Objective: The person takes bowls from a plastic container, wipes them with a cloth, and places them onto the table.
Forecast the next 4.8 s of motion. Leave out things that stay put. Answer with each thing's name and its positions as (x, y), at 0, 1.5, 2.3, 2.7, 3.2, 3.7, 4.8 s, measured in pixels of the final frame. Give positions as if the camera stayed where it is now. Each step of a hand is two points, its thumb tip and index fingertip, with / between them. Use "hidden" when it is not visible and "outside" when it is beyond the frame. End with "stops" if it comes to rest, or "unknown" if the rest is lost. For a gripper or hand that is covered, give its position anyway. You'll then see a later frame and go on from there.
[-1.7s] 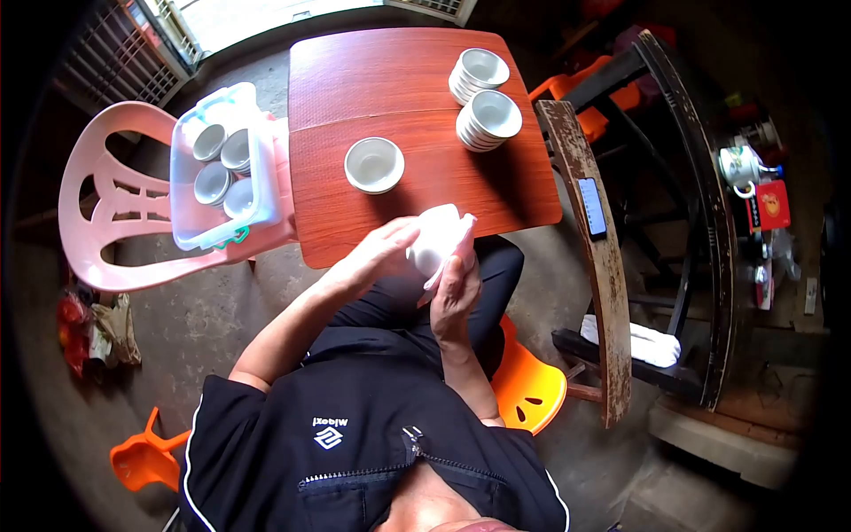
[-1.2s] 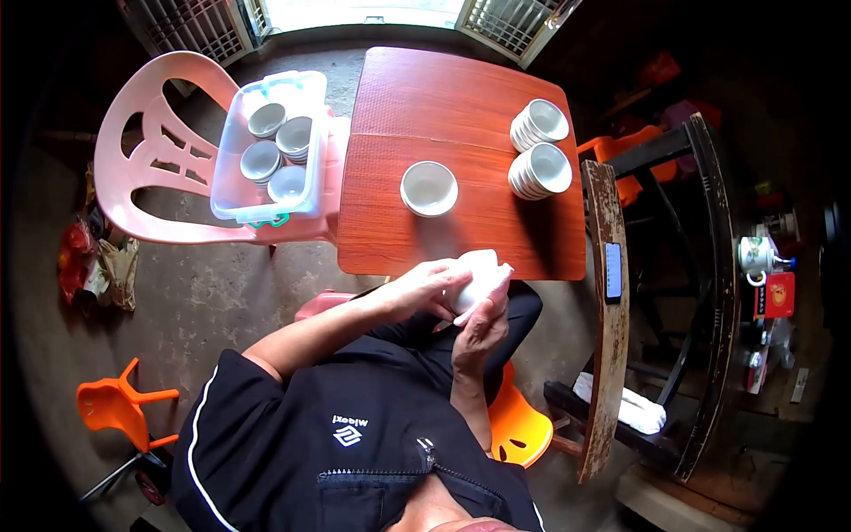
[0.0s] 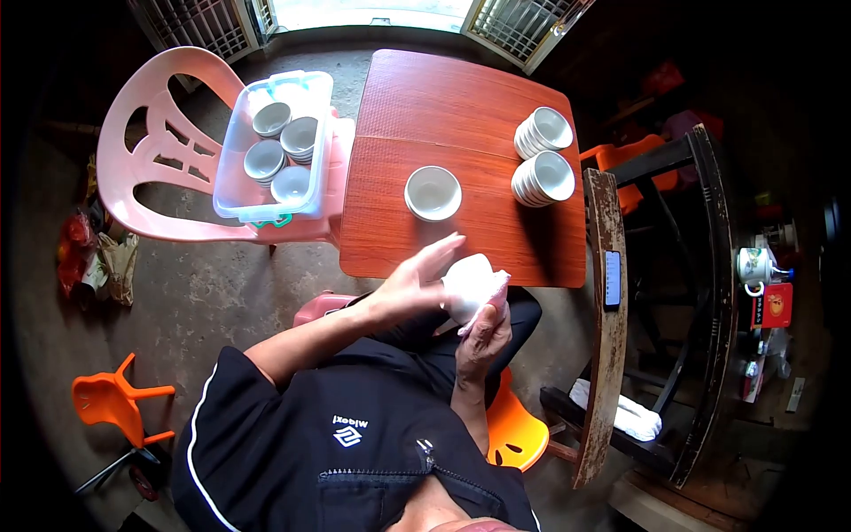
white ceramic bowl: (467, 289) (451, 292) (451, 293) (465, 281) (434, 183) stops
pink cloth: (493, 293) (474, 285) (474, 274) (432, 265) (482, 318) (518, 335) (514, 337)
left hand: (460, 296)/(461, 239) (447, 319)/(476, 269) (449, 318)/(458, 299) (439, 321)/(460, 310) (423, 212)/(437, 203) (429, 225)/(431, 215) (274, 136)/(274, 131)
right hand: (488, 307)/(490, 280) (467, 298)/(460, 293) (440, 303)/(460, 272) (436, 284)/(445, 261) (504, 302)/(486, 291) (539, 320)/(527, 312) (537, 336)/(529, 313)

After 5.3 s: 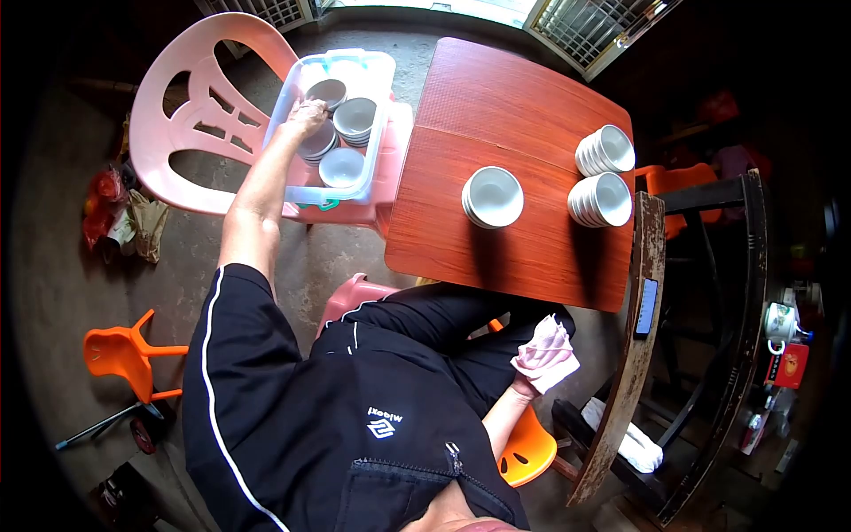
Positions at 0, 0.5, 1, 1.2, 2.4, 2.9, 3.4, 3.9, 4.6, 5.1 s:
white ceramic bowl: (318, 138) (318, 138) (318, 138) (310, 128) hidden (517, 418) (419, 409) (366, 424) (385, 405) (394, 380)
pink cloth: (547, 355) (546, 355) (546, 350) (553, 337) (529, 361) (512, 368) (446, 358) (396, 373) (441, 349) (412, 350)
left hand: (325, 114)/(325, 111) (322, 122)/(317, 109) (315, 148)/(316, 144) (309, 140)/(309, 132) (513, 387)/(515, 374) (474, 380)/(475, 369) (412, 375)/(411, 370) (393, 399)/(398, 384) (389, 397)/(378, 384) (396, 351)/(401, 336)
right hand: (569, 359)/(567, 342) (571, 361)/(569, 340) (570, 357)/(567, 331) (578, 348)/(575, 321) (522, 375)/(537, 348) (513, 364)/(505, 344) (441, 348)/(448, 335) (400, 370)/(411, 363) (418, 334)/(431, 324) (410, 337)/(410, 321)

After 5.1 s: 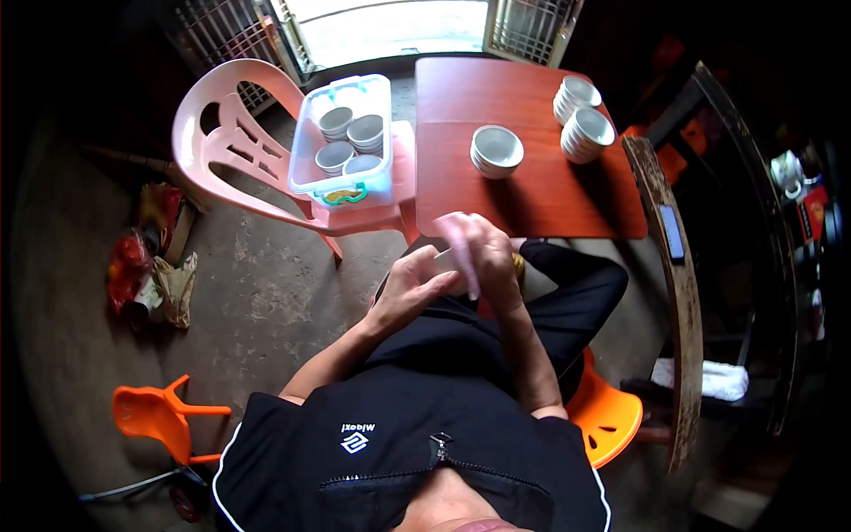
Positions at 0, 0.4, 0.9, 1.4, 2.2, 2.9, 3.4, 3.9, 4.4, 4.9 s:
white ceramic bowl: (449, 266) (454, 256) (459, 254) (469, 268) (427, 263) (434, 259) (448, 260) (436, 260) (421, 273) (440, 276)
pink cloth: (460, 251) (488, 247) (488, 258) (500, 258) (434, 250) (448, 249) (472, 243) (435, 242) (429, 248) (450, 268)
left hand: (446, 280)/(447, 266) (440, 260)/(447, 251) (453, 275)/(452, 264) (461, 292)/(455, 283) (397, 237)/(431, 234) (407, 249)/(435, 238) (440, 295)/(453, 271) (439, 300)/(446, 278) (440, 300)/(445, 277) (449, 315)/(461, 292)
right hand: (455, 230)/(451, 225) (475, 239)/(481, 208) (500, 230)/(471, 222) (485, 224)/(475, 246) (442, 264)/(435, 237) (456, 250)/(444, 227) (476, 221)/(451, 218) (433, 262)/(425, 236) (413, 277)/(413, 259) (441, 261)/(442, 253)

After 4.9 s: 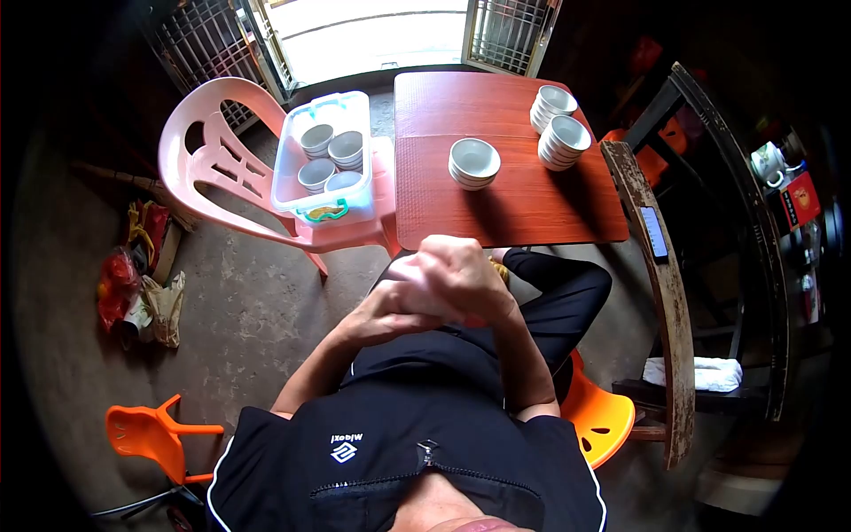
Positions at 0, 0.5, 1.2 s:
white ceramic bowl: (419, 287) (414, 285) (408, 264)
pink cloth: (428, 279) (426, 271) (443, 264)
left hand: (429, 325)/(441, 302) (399, 297)/(427, 276) (392, 284)/(417, 258)
right hand: (419, 272)/(420, 264) (428, 263)/(416, 252) (423, 264)/(432, 233)

